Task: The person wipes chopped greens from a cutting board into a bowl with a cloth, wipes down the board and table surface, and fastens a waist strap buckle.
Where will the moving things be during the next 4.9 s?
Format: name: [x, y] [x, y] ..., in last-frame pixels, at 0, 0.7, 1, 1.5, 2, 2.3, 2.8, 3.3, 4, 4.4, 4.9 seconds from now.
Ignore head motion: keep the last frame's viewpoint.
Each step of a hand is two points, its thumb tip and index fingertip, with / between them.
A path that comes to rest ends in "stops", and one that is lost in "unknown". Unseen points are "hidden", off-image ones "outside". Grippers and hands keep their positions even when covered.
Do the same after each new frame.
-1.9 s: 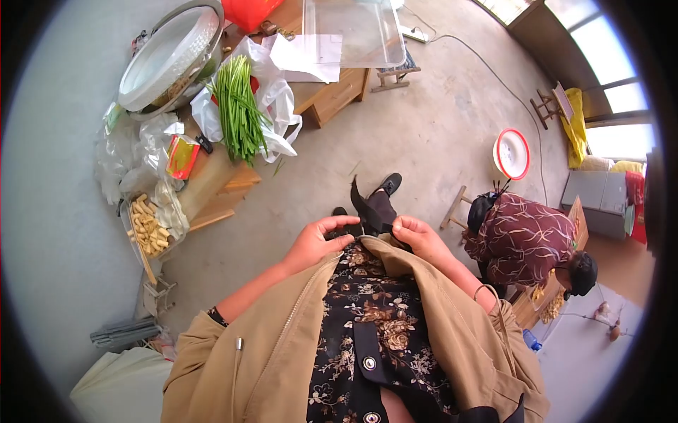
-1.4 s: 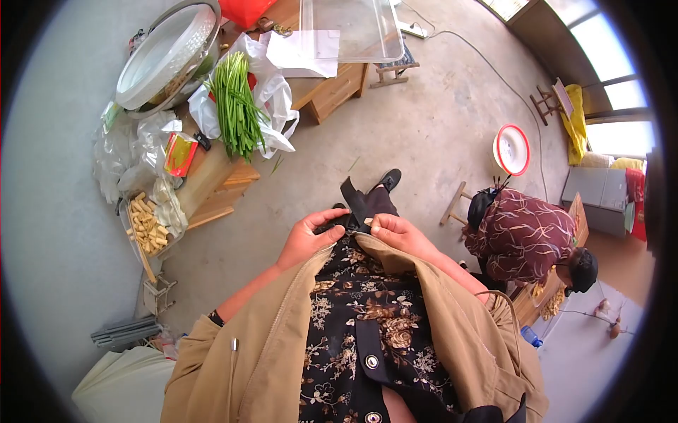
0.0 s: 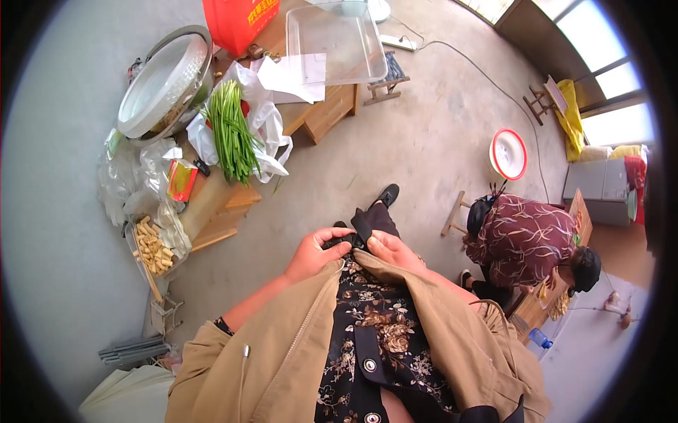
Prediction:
left hand: [349, 244]/[353, 233] [327, 248]/[326, 236] [328, 241]/[319, 231] [320, 238]/[316, 234] [315, 269]/[314, 261] [303, 252]/[302, 250] [309, 253]/[311, 250] [293, 253]/[286, 252] [301, 267]/[303, 276] [303, 264]/[314, 264] [323, 255]/[317, 249]
right hand: [365, 238]/[360, 247] [356, 242]/[349, 225] [331, 262]/[333, 249] [329, 260]/[330, 239] [333, 257]/[334, 234] [328, 255]/[326, 236] [329, 260]/[327, 237] [329, 253]/[327, 234] [327, 246]/[327, 232] [325, 245]/[322, 232] [328, 254]/[328, 237]

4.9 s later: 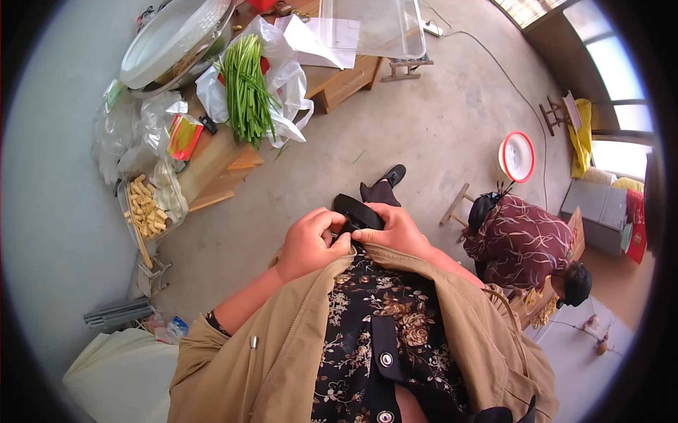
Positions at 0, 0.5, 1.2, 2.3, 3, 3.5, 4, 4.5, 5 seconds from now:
left hand: [346, 236]/[339, 228] [342, 220]/[345, 223] [330, 208]/[336, 209] [342, 205]/[343, 208] [410, 177]/[414, 178] [417, 173]/[424, 168] [386, 165]/[393, 155] [370, 158]/[374, 145] [366, 147]/[365, 132]
right hand: [352, 235]/[351, 216] [356, 231]/[351, 215] [364, 203]/[358, 195] [348, 226]/[344, 221] [411, 197]/[405, 196] [423, 185]/[418, 186] [388, 169]/[379, 169] [383, 146]/[374, 145] [375, 142]/[374, 140]

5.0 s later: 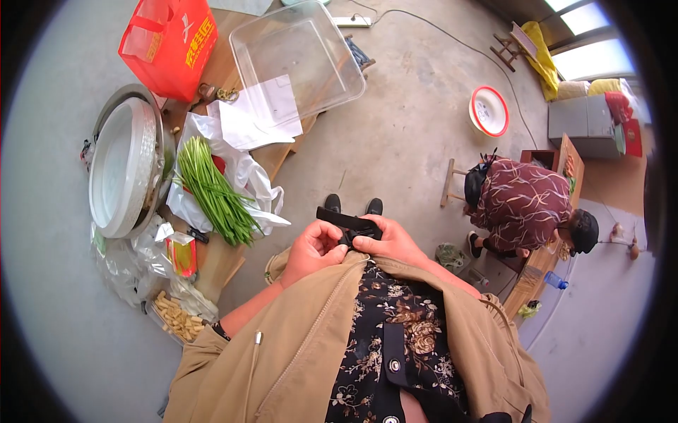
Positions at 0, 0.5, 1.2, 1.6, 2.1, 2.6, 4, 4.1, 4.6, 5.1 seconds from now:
left hand: [346, 248]/[340, 234] [322, 255]/[319, 251] [321, 264]/[323, 257] [344, 273]/[345, 270] [358, 261]/[358, 259] [349, 254]/[348, 254] [342, 208]/[343, 212] [349, 207]/[350, 209] [341, 253]/[347, 231] [377, 247]/[375, 253]
right hand: [352, 240]/[350, 228] [356, 230]/[352, 223] [372, 238]/[366, 229] [395, 252]/[389, 242] [407, 251]/[399, 244] [381, 272]/[375, 258] [362, 252]/[361, 260] [362, 250]/[361, 259] [386, 232]/[380, 246] [407, 224]/[385, 225]

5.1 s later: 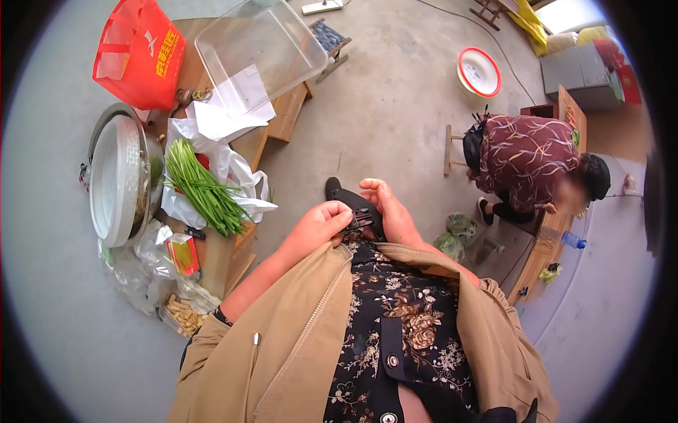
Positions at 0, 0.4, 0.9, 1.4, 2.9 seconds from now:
left hand: [350, 211]/[351, 219] [353, 214]/[349, 225] [350, 214]/[351, 220] [347, 220]/[353, 222] [366, 231]/[366, 235]
right hand: [381, 183]/[359, 188] [377, 194]/[367, 182] [371, 204]/[367, 185] [391, 200]/[392, 177] [397, 207]/[395, 185]

